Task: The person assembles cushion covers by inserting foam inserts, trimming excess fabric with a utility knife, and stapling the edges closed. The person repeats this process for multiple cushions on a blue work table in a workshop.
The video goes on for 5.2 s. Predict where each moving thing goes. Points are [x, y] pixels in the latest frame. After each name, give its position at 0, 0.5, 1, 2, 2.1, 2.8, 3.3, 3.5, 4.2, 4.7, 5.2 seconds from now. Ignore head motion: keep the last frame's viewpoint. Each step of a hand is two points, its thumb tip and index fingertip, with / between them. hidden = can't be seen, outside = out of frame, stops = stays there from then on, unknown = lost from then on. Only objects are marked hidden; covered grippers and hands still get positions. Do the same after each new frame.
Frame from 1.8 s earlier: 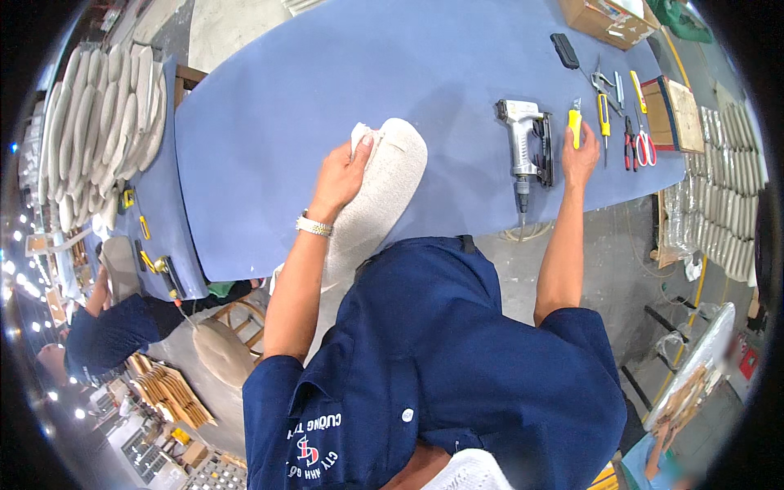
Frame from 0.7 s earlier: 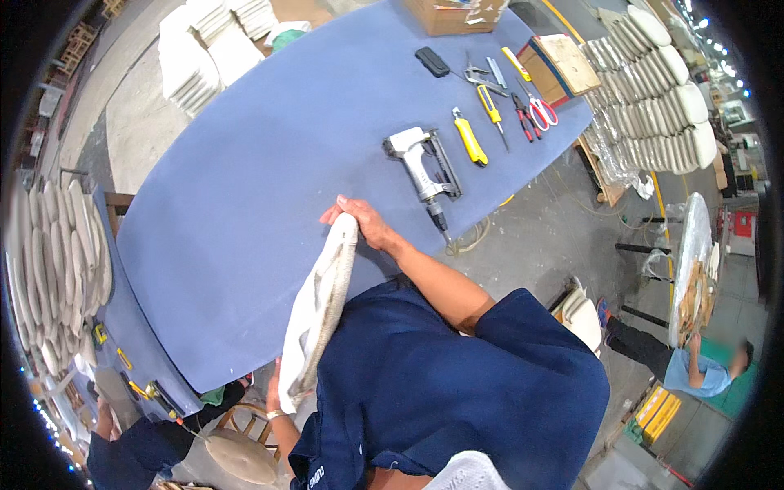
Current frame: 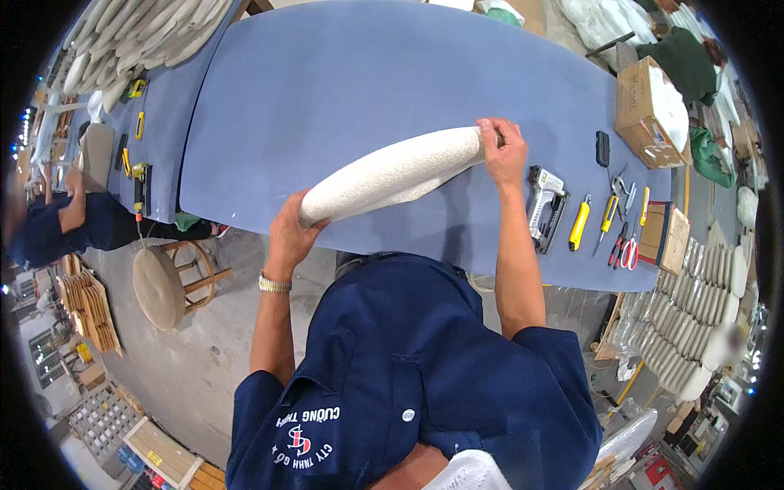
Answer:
beige fabric-covered cushion: [392, 171] [418, 204] [418, 214] [401, 200] [398, 197] [411, 174] [409, 190] [442, 172] [477, 171] [458, 169] [429, 160]
left hand: [328, 223]/[311, 192] [454, 248]/[455, 192] [340, 203]/[329, 198] [317, 181]/[295, 173] [321, 181]/[298, 174] [296, 172]/[295, 197] [423, 211]/[416, 177] [444, 183]/[425, 146] [504, 106]/[507, 97] [438, 118]/[452, 124] [381, 162]/[392, 173]
right hand: [494, 122]/[484, 125] [502, 188]/[495, 187] [501, 187]/[512, 181] [488, 169]/[502, 156] [480, 168]/[496, 154] [529, 152]/[514, 157] [524, 159]/[505, 158] [527, 103]/[523, 91] [500, 124]/[522, 108] [451, 141]/[476, 126] [396, 207]/[439, 192]

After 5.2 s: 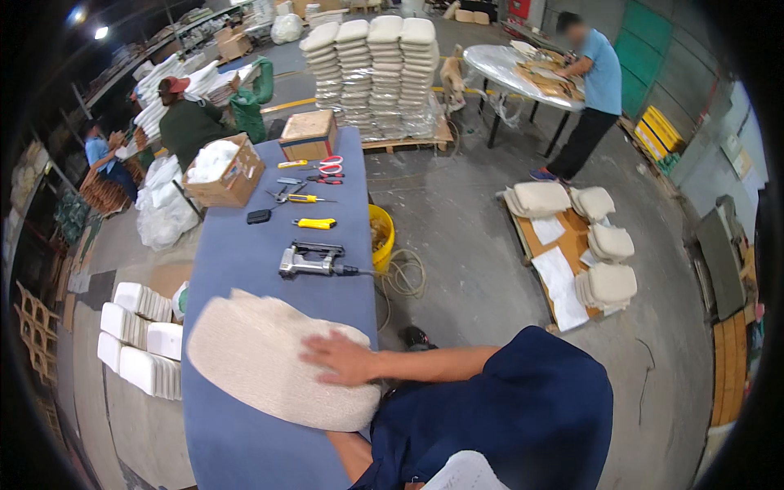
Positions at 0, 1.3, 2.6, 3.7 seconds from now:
beige fabric-covered cushion: [282, 361] [516, 296] [601, 262] [556, 225]
left hand: [311, 396]/[322, 387] [421, 244]/[426, 254] [519, 239]/[512, 244] [455, 291]/[450, 298]
right hand: [321, 380]/[303, 351] [511, 305]/[508, 311] [591, 274]/[589, 285] [535, 251]/[533, 251]

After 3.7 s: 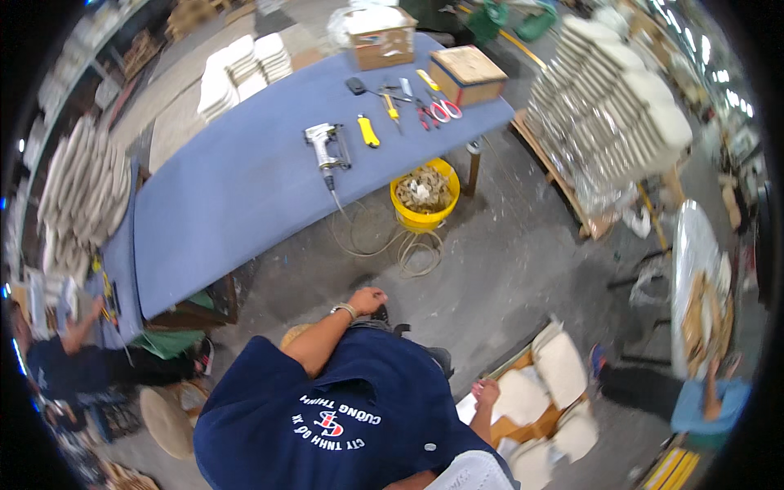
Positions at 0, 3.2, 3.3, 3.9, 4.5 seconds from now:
beige fabric-covered cushion: hidden hidden hidden [150, 191] [191, 151]
left hand: [386, 298]/[382, 297] [35, 197]/[31, 198] [34, 194]/[29, 196] [135, 156]/[130, 160] [206, 194]/[190, 194]
right hand: [484, 379]/[485, 376] [253, 223]/[262, 201] [252, 224]/[260, 201] [233, 151]/[235, 148] [181, 92]/[181, 104]

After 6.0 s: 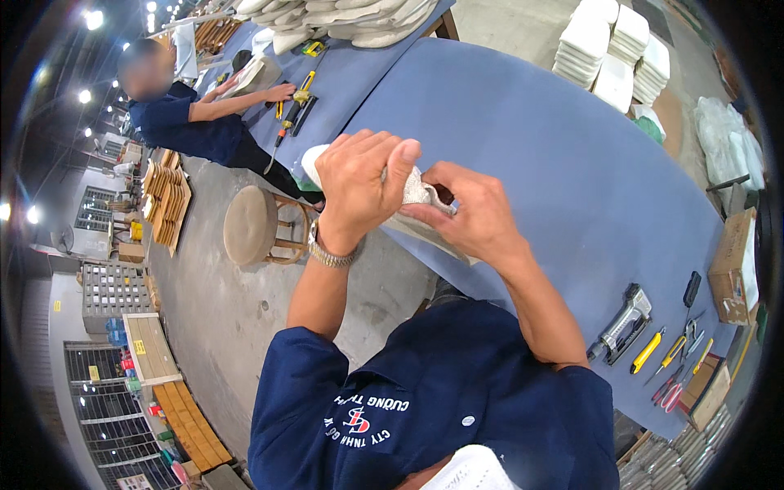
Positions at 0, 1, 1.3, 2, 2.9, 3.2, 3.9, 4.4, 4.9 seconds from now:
beige fabric-covered cushion: [398, 202] [504, 207] [519, 205] [537, 207] [569, 228] [554, 249] [562, 245] [572, 241] [563, 226]
left hand: [402, 138]/[406, 151] [522, 79]/[537, 87] [545, 85]/[559, 87] [571, 84]/[589, 97] [580, 182]/[564, 202] [584, 191]/[589, 186] [620, 182]/[617, 182] [614, 181]/[612, 186] [624, 172]/[629, 179]
right hand: [410, 208]/[423, 186] [518, 129]/[534, 145] [543, 138]/[554, 159] [582, 147]/[580, 154] [639, 183]/[631, 195] [615, 199]/[607, 210] [621, 192]/[618, 210] [605, 197]/[610, 204] [606, 182]/[609, 194]

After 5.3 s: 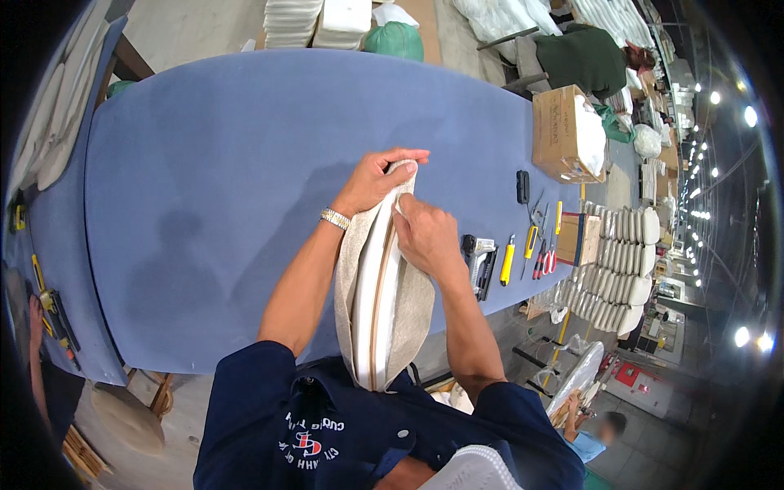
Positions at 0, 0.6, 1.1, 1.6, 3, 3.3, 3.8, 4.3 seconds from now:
beige fabric-covered cushion: [382, 282] [387, 278] [389, 275] [390, 271] [393, 260] [394, 269] [394, 269] [387, 277]
silver pneumatic staple gun: [479, 263] [476, 261] [488, 229] [458, 206] [455, 192] [455, 203] [452, 194] [446, 197]
left hand: [416, 167]/[426, 158] [415, 181]/[426, 155] [412, 187]/[426, 158] [408, 193]/[426, 159] [407, 189]/[430, 160] [442, 145]/[438, 181] [434, 147]/[427, 181] [432, 152]/[420, 175]
right hand: [397, 211]/[408, 216] [469, 265]/[492, 250] [475, 242]/[483, 216] [455, 225]/[447, 177] [458, 219]/[437, 170] [454, 226]/[441, 175] [454, 219]/[435, 167] [446, 221]/[435, 171]

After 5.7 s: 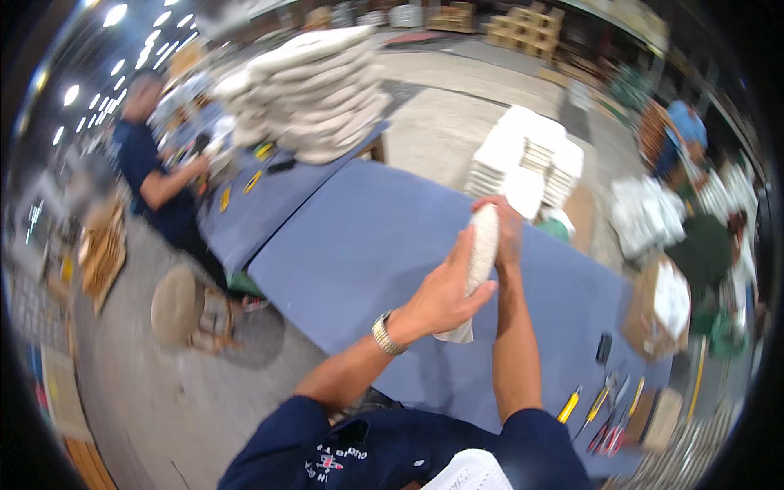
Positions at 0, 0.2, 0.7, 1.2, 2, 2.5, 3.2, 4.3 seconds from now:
beige fabric-covered cushion: [472, 272] [447, 291] [421, 317] [420, 322] [454, 324] [447, 326] [430, 316] [469, 278]
left hand: [487, 285]/[467, 226] [474, 261]/[460, 212] [398, 364]/[398, 301] [320, 345]/[331, 344] [439, 296]/[443, 279] [443, 230]/[446, 233] [469, 238]/[476, 249] [478, 263]/[484, 278]
right hand: [498, 202]/[477, 209] [481, 206]/[451, 218] [482, 261]/[469, 270] [512, 258]/[491, 254] [478, 275]/[481, 244] [478, 240]/[482, 233] [485, 239]/[483, 247] [503, 267]/[496, 274]

